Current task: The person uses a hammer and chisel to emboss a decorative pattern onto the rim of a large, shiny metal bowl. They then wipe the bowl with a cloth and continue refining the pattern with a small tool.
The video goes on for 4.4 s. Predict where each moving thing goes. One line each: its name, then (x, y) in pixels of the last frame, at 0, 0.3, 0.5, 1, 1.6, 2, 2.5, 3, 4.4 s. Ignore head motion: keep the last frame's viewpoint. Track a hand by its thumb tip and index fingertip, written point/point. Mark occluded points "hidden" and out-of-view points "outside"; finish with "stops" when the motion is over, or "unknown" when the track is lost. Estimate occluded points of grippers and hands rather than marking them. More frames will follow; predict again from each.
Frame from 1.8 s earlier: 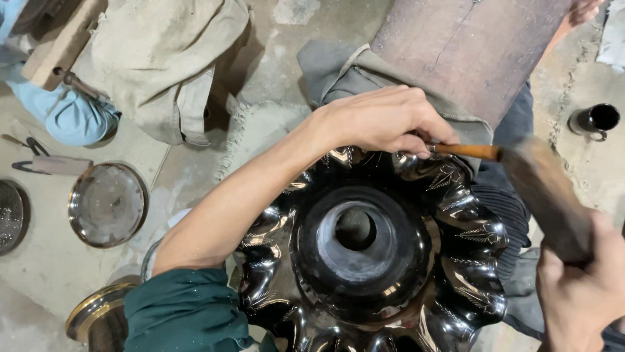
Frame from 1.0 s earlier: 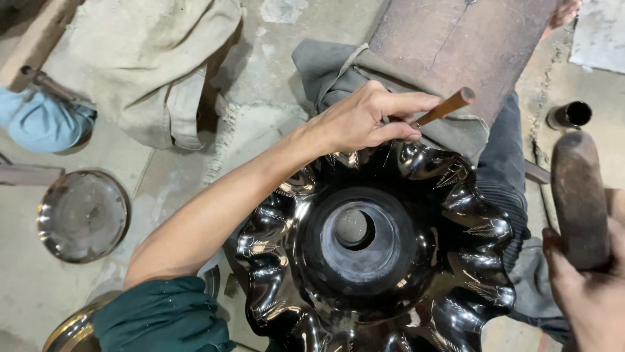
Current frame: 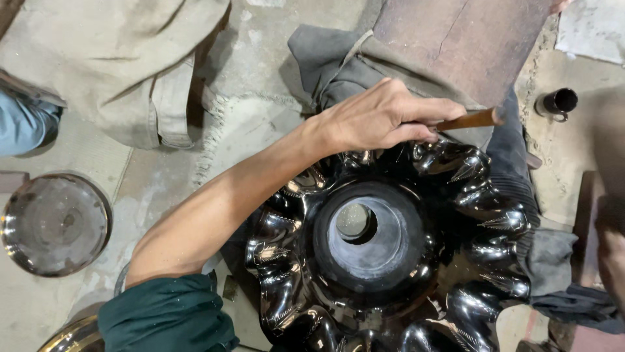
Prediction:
small chisel with orange handle: (467, 120) (471, 108) (464, 91) (471, 106) (466, 104) (464, 104) (466, 115) (465, 119) (460, 129)
dark wooden mallet stick: (610, 161) (576, 136) (581, 133) (593, 125) (610, 115) (582, 140) hidden hidden hidden
left hand: (434, 139)/(463, 112) (435, 130)/(464, 99) (440, 121)/(462, 89) (436, 127)/(465, 97) (434, 128)/(458, 97) (435, 127)/(457, 100) (432, 133)/(458, 108) (430, 135)/(452, 111) (426, 143)/(448, 121)
right hand: (586, 229)/(581, 229) (589, 218)/(583, 219) (589, 210)/(582, 211) (591, 209)/(584, 211) (592, 201)/(583, 204) (590, 199)/(580, 203) (590, 195)/(580, 199) (589, 194)/(578, 199) (584, 203)/(569, 208)

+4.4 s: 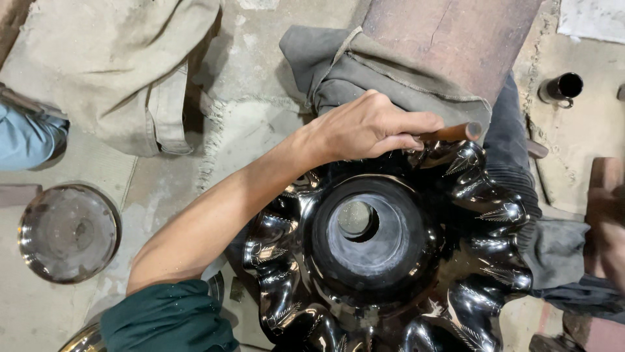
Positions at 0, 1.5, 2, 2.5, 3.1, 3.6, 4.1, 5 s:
small chisel with orange handle: (452, 133) (433, 149) (428, 150) (422, 145) (402, 143) (386, 141) (379, 141) (228, 41)
dark wooden mallet stick: hidden (534, 177) (536, 179) (540, 184) (486, 172) (472, 173) (502, 171) (505, 226)
left hand: (418, 148)/(439, 125) (408, 162)/(429, 141) (402, 163)/(422, 144) (398, 162)/(417, 141) (386, 159)/(397, 139) (375, 158)/(388, 141) (369, 157)/(381, 142) (266, 71)/(249, 53)
right hand: (590, 201)/(575, 207) (575, 217)/(570, 212) (568, 216)/(566, 207) (554, 216)/(557, 192) (531, 224)/(544, 176) (523, 226)/(532, 177) (510, 213)/(538, 169) (471, 230)/(498, 235)

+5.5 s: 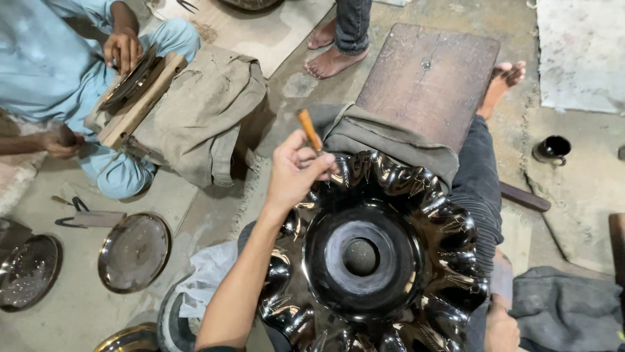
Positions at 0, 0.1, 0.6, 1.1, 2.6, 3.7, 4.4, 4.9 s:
small chisel with orange handle: (311, 134) (324, 136) (334, 150) (325, 151) (372, 135) (375, 140) (372, 140) (373, 145)
dark wooden mallet stick: hidden hidden hidden hidden (450, 93) (446, 113) (453, 117) (439, 122)
left hand: (329, 155)/(321, 147) (341, 160)/(333, 150) (346, 173)/(338, 167) (341, 172)/(333, 164) (385, 150)/(376, 137) (387, 152)/(379, 143) (384, 153)/(375, 145) (383, 154)/(374, 139)
right hand: (474, 290)/(497, 281) (477, 288)/(495, 280) (479, 295)/(490, 284) (484, 301)/(492, 287) (511, 113)/(477, 71) (523, 124)/(485, 76) (529, 118)/(498, 73) (506, 106)/(469, 87)

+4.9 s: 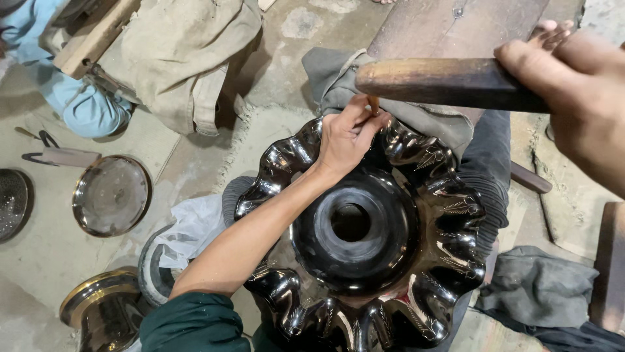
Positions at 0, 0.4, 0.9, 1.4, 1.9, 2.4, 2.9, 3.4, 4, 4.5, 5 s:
small chisel with orange handle: (374, 103) (374, 98) (375, 102) (372, 109) (372, 116) (375, 117) (375, 117) (376, 116) (380, 121) (382, 128) (383, 118)
dark wooden mallet stick: (457, 84) (478, 48) (477, 60) (460, 92) (458, 101) (460, 100) (458, 99) (462, 96) (467, 98) (463, 124) (480, 135)
left hand: (384, 115)/(377, 96) (381, 120)/(374, 111) (380, 118)/(379, 93) (380, 124)/(376, 101) (381, 127)/(379, 117) (380, 131)/(380, 114) (378, 132)/(382, 116) (383, 134)/(380, 119) (381, 137)/(382, 115) (383, 141)/(383, 131) (384, 135)/(382, 128)
right hand: (540, 72)/(503, 42) (561, 96)/(515, 45) (553, 95)/(516, 53) (554, 102)/(517, 59) (548, 105)/(514, 68) (547, 106)/(521, 66) (548, 118)/(518, 73) (536, 116)/(523, 76) (534, 114)/(511, 87) (550, 136)/(528, 102) (560, 162)/(555, 138)

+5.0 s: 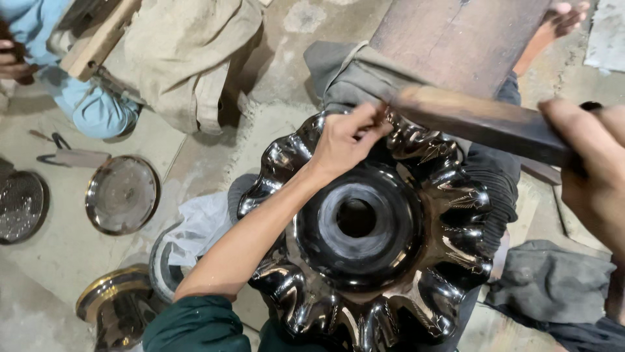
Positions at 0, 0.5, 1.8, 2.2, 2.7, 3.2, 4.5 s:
small chisel with orange handle: (385, 110) (413, 66) (428, 82) (431, 82) (452, 98) (443, 88) (451, 103)
dark wooden mallet stick: (485, 124) (565, 218) (577, 60) (529, 78) (574, 111) (597, 91) (593, 116)
left hand: (387, 127)/(384, 120) (415, 101)/(405, 86) (424, 112)/(416, 91) (424, 110)/(418, 91) (432, 124)/(447, 96) (425, 118)/(428, 97) (429, 127)/(442, 104)
right hand: (569, 150)/(563, 125) (510, 220)/(533, 217) (567, 109)/(583, 59) (574, 115)/(592, 72) (559, 172)/(579, 134) (565, 143)/(562, 146) (560, 178)/(569, 169)

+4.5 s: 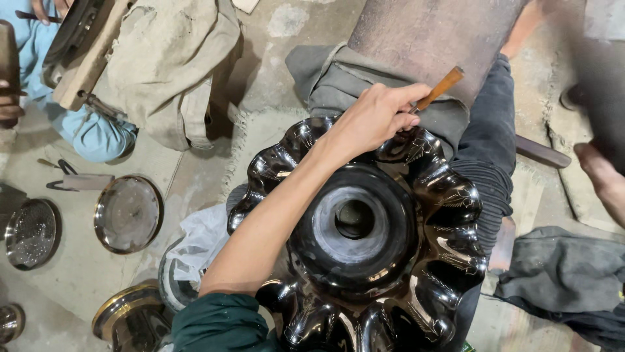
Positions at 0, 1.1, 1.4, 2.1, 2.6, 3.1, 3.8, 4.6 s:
small chisel with orange handle: (438, 90) (415, 82) (427, 91) (416, 86) (407, 89) (426, 96) (406, 94) (420, 101)
dark wooden mallet stick: (598, 88) (562, 59) (571, 89) (564, 105) (507, 85) (578, 94) (545, 79) (591, 89)
left hand: (418, 117)/(430, 92) (408, 113)/(402, 91) (413, 121)/(420, 95) (409, 115)/(407, 93) (403, 117)/(394, 98) (411, 125)/(418, 97) (399, 124)/(392, 106) (406, 132)/(410, 109)
right hand: (568, 157)/(577, 146) (561, 108)/(564, 98) (569, 143)/(572, 128) (570, 137)/(571, 112) (573, 117)/(565, 79) (562, 158)/(574, 131) (560, 110)/(551, 97) (568, 170)/(571, 149)

